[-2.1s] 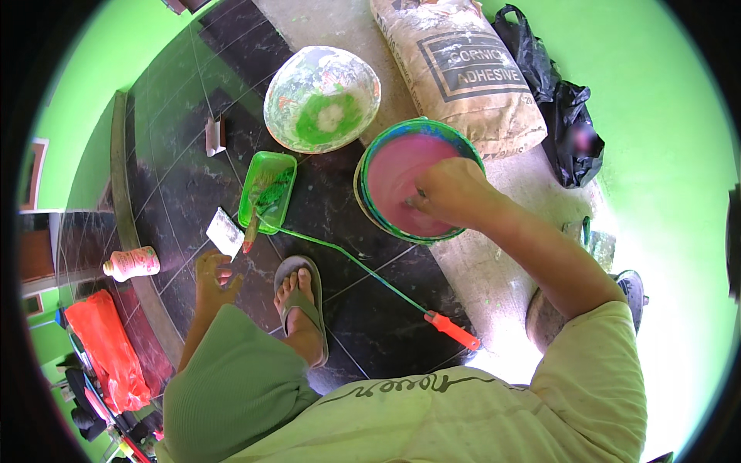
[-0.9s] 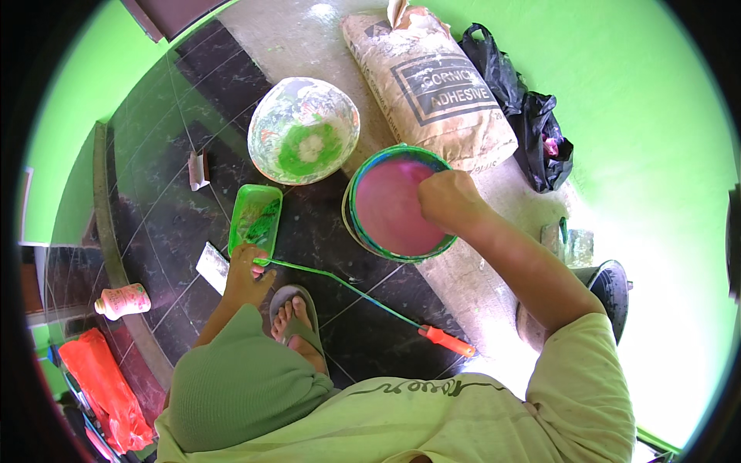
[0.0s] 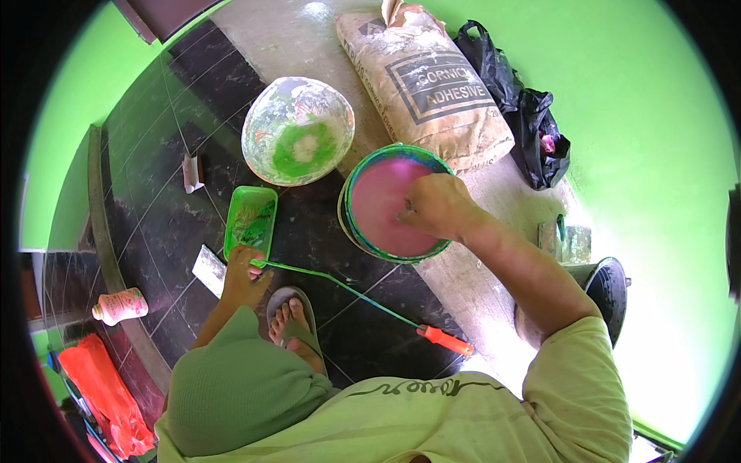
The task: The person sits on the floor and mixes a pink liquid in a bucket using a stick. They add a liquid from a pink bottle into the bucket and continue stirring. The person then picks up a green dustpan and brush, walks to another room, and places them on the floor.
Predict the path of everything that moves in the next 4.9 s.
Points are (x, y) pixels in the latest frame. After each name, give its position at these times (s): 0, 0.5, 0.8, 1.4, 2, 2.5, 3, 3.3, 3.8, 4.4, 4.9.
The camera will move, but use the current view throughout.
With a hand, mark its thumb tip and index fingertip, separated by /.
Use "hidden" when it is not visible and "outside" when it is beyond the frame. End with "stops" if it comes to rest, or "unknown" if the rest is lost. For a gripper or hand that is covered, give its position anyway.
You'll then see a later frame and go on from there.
putty knife with blue handle: (404, 212) (403, 193) (402, 182) (429, 210) (542, 198) (570, 193) (402, 188) (411, 175) (403, 184) (399, 185) (398, 215)
left hand: (268, 276)/(261, 256) (267, 276)/(260, 257) (273, 275)/(266, 255) (272, 275)/(264, 254) (276, 270)/(268, 247) stops
right hand: (410, 211)/(418, 209) (422, 210)/(427, 211) (408, 180)/(413, 182) (452, 208)/(462, 205) (602, 254)/(609, 221) (629, 253)/(630, 237) (420, 191)/(427, 186) (424, 190)/(430, 194) (398, 187)/(412, 182) (399, 185)/(412, 182) (400, 212)/(413, 207)

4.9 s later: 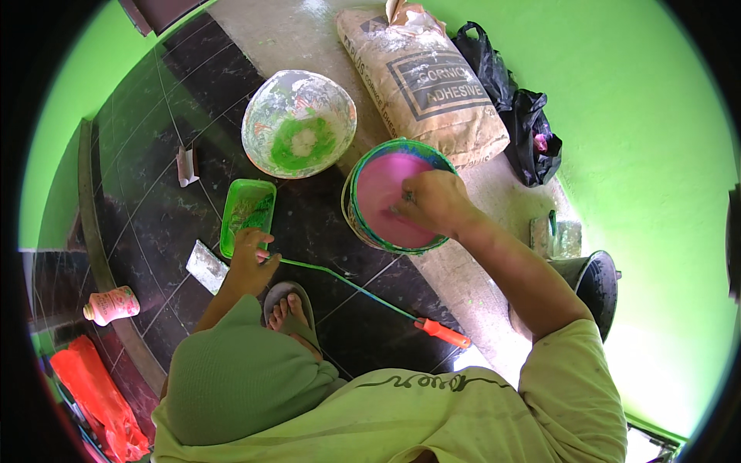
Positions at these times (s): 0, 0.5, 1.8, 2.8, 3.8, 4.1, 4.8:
putty knife with blue handle: (399, 208) (426, 203) (422, 206) (410, 184) (496, 199) (523, 201) (435, 209)
right hand: (402, 205)/(413, 200) (428, 197)/(433, 197) (422, 202)/(428, 203) (413, 183)/(420, 182) (531, 216)/(542, 213) (563, 226)/(576, 209) (451, 214)/(448, 210)

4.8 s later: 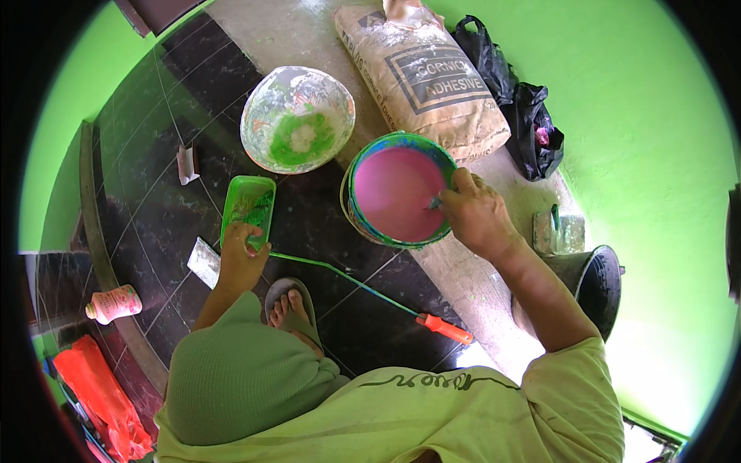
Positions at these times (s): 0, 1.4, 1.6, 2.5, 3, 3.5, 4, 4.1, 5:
left hand: (266, 248)/(258, 234) (73, 256)/(48, 215) unknown
right hand: (452, 207)/(448, 203) (449, 273)/(471, 246) (443, 271)/(468, 244) (439, 277)/(468, 250) (452, 273)/(478, 250) (434, 337)/(410, 355) (454, 343)/(413, 395) (454, 380)/(456, 389) (492, 362)/(499, 357)

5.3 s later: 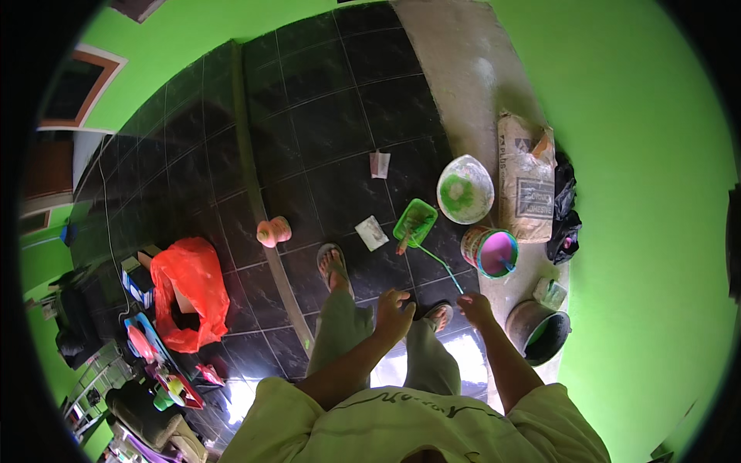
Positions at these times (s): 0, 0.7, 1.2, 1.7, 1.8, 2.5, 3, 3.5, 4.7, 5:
flat white paint-stained scraper: (372, 233) (372, 233) (366, 232) (322, 255) (321, 255) (328, 253) (345, 264) (362, 276) (372, 248) (375, 248)
folded piece of sandpaper: (380, 164) (380, 164) (380, 164) (380, 164) (380, 164) (369, 188) (356, 245) (369, 263) (387, 221) (389, 221)
left hand: (412, 306)/(406, 296) (324, 241)/(317, 234) (336, 243)/(333, 235) (336, 237)/(323, 231) (327, 235)/(325, 231) (331, 239)/(331, 228) (366, 245)/(366, 240) (371, 247)/(372, 248) (395, 227)/(385, 222) (392, 225)/(388, 222)
right hand: (456, 301)/(459, 300) (377, 244)/(385, 236) (374, 230)/(379, 220) (335, 254)/(332, 247) (347, 222)/(347, 220) (367, 194)/(368, 189) (359, 254)/(368, 243) (427, 257)/(430, 254) (420, 252)/(426, 256) (421, 251)/(427, 252)

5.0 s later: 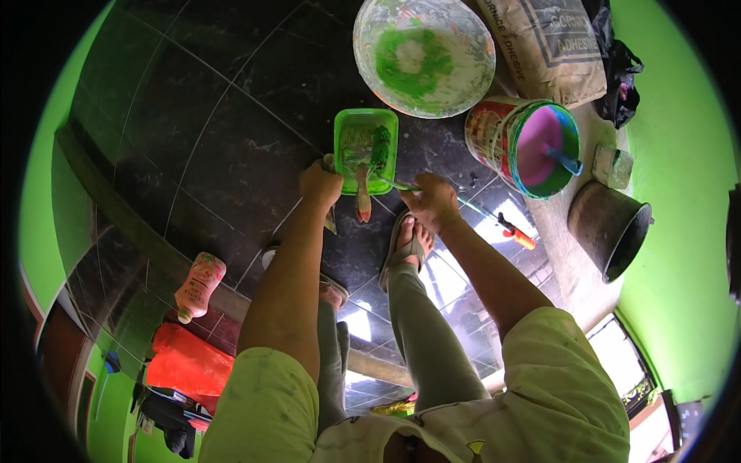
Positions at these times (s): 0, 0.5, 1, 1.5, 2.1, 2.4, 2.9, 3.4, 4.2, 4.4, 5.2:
flat white paint-stained scraper: (330, 220) (329, 221) (332, 225) (331, 222) (318, 221) (295, 239) (199, 359) (124, 462) hidden hidden hidden
folded piece of sandpaper: (329, 164) (332, 158) (330, 202) (327, 202) (307, 204) (276, 224) (142, 379) hidden hidden hidden hidden
green plastic tray: (366, 150) (364, 150) (357, 165) (350, 164) (330, 162) (304, 171) (119, 304) hidden hidden hidden hidden
paint roller with orange handle: (459, 198) (432, 191) (389, 194) (389, 188) (385, 185) (378, 196) (322, 265) (111, 400) hidden hidden hidden
paintbrush with wooden handle: (362, 179) (363, 183) (364, 197) (362, 196) (346, 194) (326, 209) (190, 356) hidden hidden hidden hidden
left hand: (335, 169)/(329, 166) (339, 167)/(333, 155) (345, 185)/(341, 167) (343, 186)/(339, 165) (328, 187)/(331, 160) (304, 204)/(308, 177) (183, 323)/(182, 258) unknown
right hand: (401, 193)/(414, 187) (385, 180)/(398, 160) (380, 191)/(392, 171) (380, 190)/(391, 167) (382, 187)/(380, 160) (374, 198)/(368, 167) (294, 304)/(261, 245) unknown

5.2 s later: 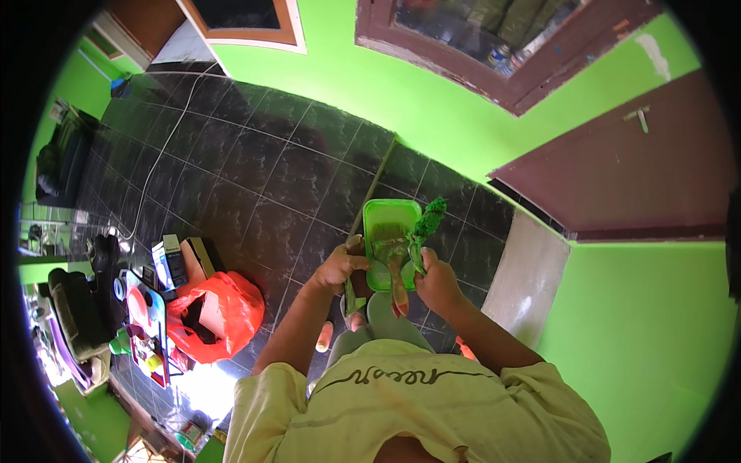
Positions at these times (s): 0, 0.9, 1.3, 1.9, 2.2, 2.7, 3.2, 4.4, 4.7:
flat white paint-stained scraper: (352, 300) (350, 253) (301, 217) (208, 170) (183, 160) (167, 135) (171, 111) (125, 87) (121, 87)
folded piece of sandpaper: (360, 281) (355, 236) (308, 201) (216, 154) (189, 145) (173, 123) (176, 101) (128, 82) (125, 81)
green plastic tray: (391, 243) (384, 196) (342, 164) (244, 118) (216, 112) (202, 94) (197, 73) (144, 64) (140, 62)
paint roller with orange handle: (419, 266) (411, 217) (366, 184) (263, 128) (234, 118) (222, 100) (216, 71) (154, 62) (148, 61)
paintbrush with wooden handle: (395, 269) (389, 221) (343, 188) (244, 136) (216, 126) (203, 106) (199, 81) (143, 68) (138, 67)
left hand: (371, 266)/(381, 245) (363, 219)/(369, 202) (315, 184)/(327, 168) (220, 139)/(235, 127) (194, 129)/(206, 119) (178, 109)/(192, 97) (178, 90)/(189, 81) (131, 75)/(139, 68) (127, 74)/(135, 68)
right hand: (418, 274)/(423, 251) (415, 228)/(415, 198) (371, 197)/(373, 169) (264, 138)/(268, 117) (237, 128)/(242, 108) (227, 106)/(231, 89) (218, 74)/(221, 62) (155, 62)/(159, 54) (148, 62)/(152, 54)

